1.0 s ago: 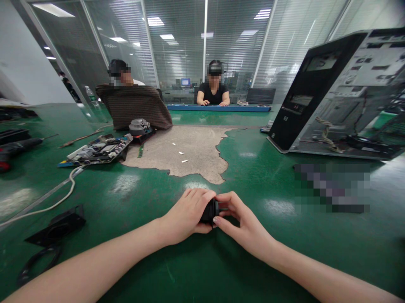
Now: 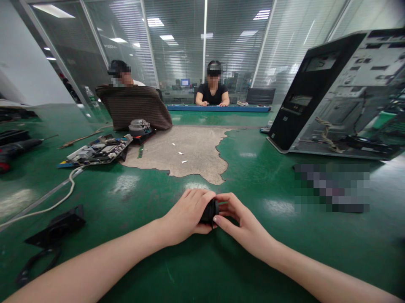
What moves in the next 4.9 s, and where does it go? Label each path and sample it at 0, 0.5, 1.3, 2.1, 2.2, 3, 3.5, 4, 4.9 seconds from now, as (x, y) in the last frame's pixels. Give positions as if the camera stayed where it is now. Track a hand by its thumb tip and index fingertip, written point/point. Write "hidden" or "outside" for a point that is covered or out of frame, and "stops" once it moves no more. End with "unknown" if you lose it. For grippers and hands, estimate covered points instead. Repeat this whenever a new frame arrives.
right hand: (216, 219)/(214, 203) (216, 219)/(214, 202) (218, 219)/(216, 211) (218, 217)/(214, 202) (218, 218)/(214, 204) (219, 217)/(216, 210) (218, 220)/(215, 211) (218, 219)/(214, 205) (218, 218)/(213, 200)

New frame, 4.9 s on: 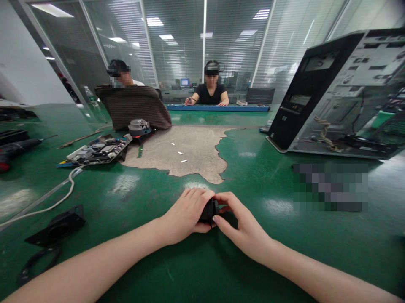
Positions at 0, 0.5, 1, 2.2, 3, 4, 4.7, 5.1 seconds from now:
right hand: (217, 217)/(212, 199) (217, 217)/(213, 200) (218, 217)/(214, 205) (216, 217)/(213, 200) (213, 213)/(213, 204) (215, 220)/(210, 210) (218, 212)/(213, 206) (215, 212)/(210, 206)

